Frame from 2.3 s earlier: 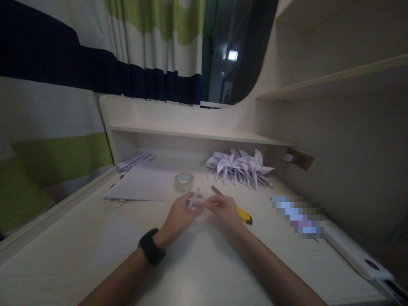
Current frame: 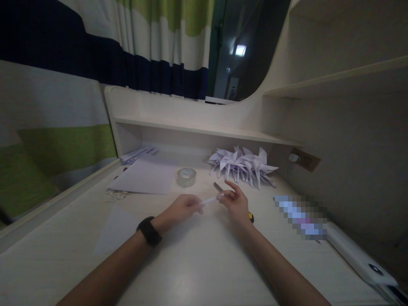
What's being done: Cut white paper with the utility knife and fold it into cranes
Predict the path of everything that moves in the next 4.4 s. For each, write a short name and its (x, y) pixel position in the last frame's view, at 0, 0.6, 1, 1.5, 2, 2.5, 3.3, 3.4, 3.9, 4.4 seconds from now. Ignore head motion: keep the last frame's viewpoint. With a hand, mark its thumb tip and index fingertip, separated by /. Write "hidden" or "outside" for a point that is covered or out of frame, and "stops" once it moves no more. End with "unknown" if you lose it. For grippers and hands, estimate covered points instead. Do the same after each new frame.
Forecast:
left hand: (204, 204)/(203, 213) (201, 202)/(199, 212) (199, 201)/(202, 201) (202, 203)/(205, 204) (203, 204)/(207, 205) (204, 205)/(207, 206) (203, 204)/(206, 207) (204, 203)/(206, 207) (204, 205)/(205, 210) (204, 204)/(206, 211)
right hand: (218, 196)/(225, 182) (215, 197)/(221, 184) (214, 201)/(216, 188) (208, 207)/(208, 203) (208, 205)/(208, 203) (207, 206)/(208, 203) (209, 207)/(212, 193) (210, 205)/(212, 195) (212, 207)/(206, 205) (211, 207)/(206, 205)

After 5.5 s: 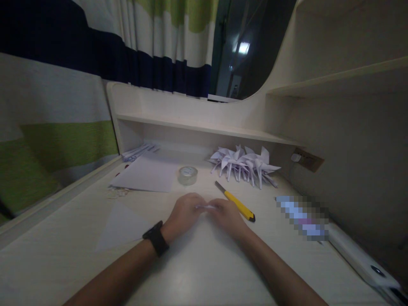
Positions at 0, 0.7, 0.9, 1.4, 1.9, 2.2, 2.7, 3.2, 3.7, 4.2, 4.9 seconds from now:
rolled white paper stick: (207, 207) (207, 209) (206, 210) (206, 207) (206, 207) (206, 209) (200, 209) (200, 207) (199, 209) (199, 208) (190, 201)
left hand: (207, 208)/(209, 209) (204, 210)/(207, 213) (204, 211)/(207, 213) (199, 207)/(199, 209) (200, 209)/(199, 208) (201, 212)/(200, 213) (202, 214)/(203, 218) (202, 213)/(202, 215) (201, 213)/(202, 216) (202, 213)/(202, 215) (197, 195)/(200, 199)
right hand: (210, 209)/(207, 208) (211, 212)/(208, 212) (211, 215)/(208, 214) (215, 211)/(213, 211) (216, 209)/(215, 211) (212, 212)/(213, 215) (210, 216)/(212, 218) (210, 215)/(211, 217) (210, 214)/(210, 216) (211, 213)/(211, 214) (227, 199)/(228, 201)

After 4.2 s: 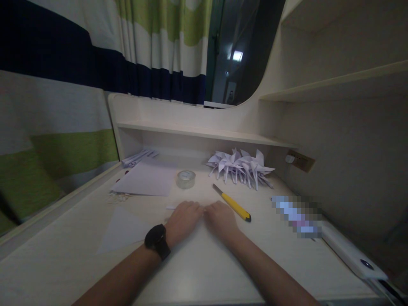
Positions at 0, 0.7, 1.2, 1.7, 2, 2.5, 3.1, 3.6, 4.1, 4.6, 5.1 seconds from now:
rolled white paper stick: (196, 210) (188, 203) (180, 210) (176, 203) (178, 204) (178, 204) (177, 204) (180, 195) stops
yellow utility knife: (234, 204) (231, 201) (231, 199) (214, 203) stops
left hand: (199, 214)/(200, 216) (194, 198)/(197, 201) (192, 188)/(195, 187) (186, 186)/(188, 183) stops
right hand: (208, 215)/(208, 216) (223, 200)/(224, 203) (228, 199)/(229, 198) (211, 209)/(203, 195) (215, 211)/(203, 194) stops

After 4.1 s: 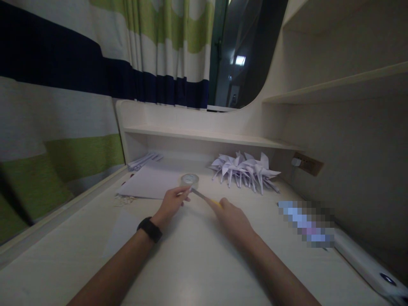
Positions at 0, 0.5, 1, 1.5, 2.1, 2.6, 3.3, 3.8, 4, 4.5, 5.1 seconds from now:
rolled white paper stick: (183, 199) (183, 198) (184, 198) (184, 198) (185, 194) (186, 195) (195, 200) stops
yellow utility knife: (219, 207) (218, 206) (218, 207) (218, 207) (218, 209) (219, 209) (228, 219) (231, 220) (233, 217) (232, 217) (231, 220)
left hand: (192, 190)/(193, 188) (191, 190)/(193, 189) (191, 190)/(193, 189) (192, 191)/(193, 189) (191, 189)/(194, 186) (192, 191)/(196, 189) (199, 198)/(205, 196) (200, 197)/(204, 195) stops
right hand: (220, 215)/(208, 198) (219, 215)/(207, 198) (219, 216)/(207, 199) (219, 216)/(208, 199) (216, 214)/(206, 199) (215, 212)/(209, 199) (222, 217)/(216, 209) (221, 214)/(212, 201) stops

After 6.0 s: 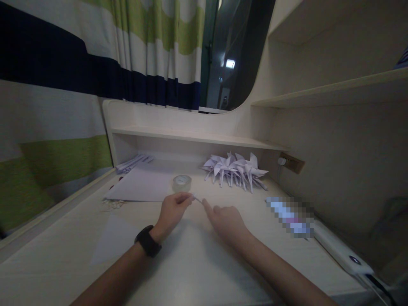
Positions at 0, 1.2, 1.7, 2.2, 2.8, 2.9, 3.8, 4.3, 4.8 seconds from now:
rolled white paper stick: (189, 200) (190, 201) (190, 201) (190, 207) (200, 226) (201, 226) (195, 226) stops
yellow utility knife: (222, 218) (229, 217) (229, 217) (230, 219) (240, 222) (239, 220) (233, 218) (227, 207) (227, 208)
left hand: (193, 197)/(194, 198) (194, 199)/(196, 198) (193, 200)/(196, 198) (197, 210)/(200, 209) (198, 231)/(201, 234) (197, 231)/(201, 233) (191, 227)/(194, 231) stops
right hand: (214, 214)/(204, 201) (215, 214)/(204, 201) (215, 212)/(204, 201) (218, 215)/(212, 211) (220, 225)/(220, 227) (220, 225)/(219, 227) (213, 223)/(214, 226) (208, 217)/(211, 220) (209, 217)/(211, 220)

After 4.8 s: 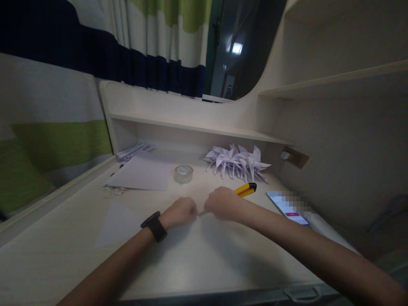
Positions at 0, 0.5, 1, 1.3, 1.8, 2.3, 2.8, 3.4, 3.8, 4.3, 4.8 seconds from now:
rolled white paper stick: (197, 214) (192, 195) (193, 194) (192, 193) (190, 192) stops
yellow utility knife: (229, 199) (237, 203) (234, 207) (225, 226) (227, 217) (224, 227) (226, 225) (228, 222) (226, 232) (239, 200) (229, 229)
left hand: (193, 216)/(196, 218) (197, 196)/(201, 193) (199, 195)/(203, 194) (197, 193)/(201, 190) (194, 191)/(198, 189) (194, 189)/(199, 186) (194, 189)/(198, 186) (194, 187)/(198, 184) (192, 187)/(197, 183) (196, 191)/(200, 188) (196, 188)/(200, 185)
right hand: (211, 208)/(213, 210) (220, 205)/(210, 194) (220, 206)/(210, 194) (210, 205)/(204, 201) (214, 206)/(206, 193) (208, 196)/(199, 199) (209, 198)/(201, 197) (209, 195)/(203, 200) (205, 193)/(197, 198) (221, 198)/(209, 187) (209, 194)/(200, 201)

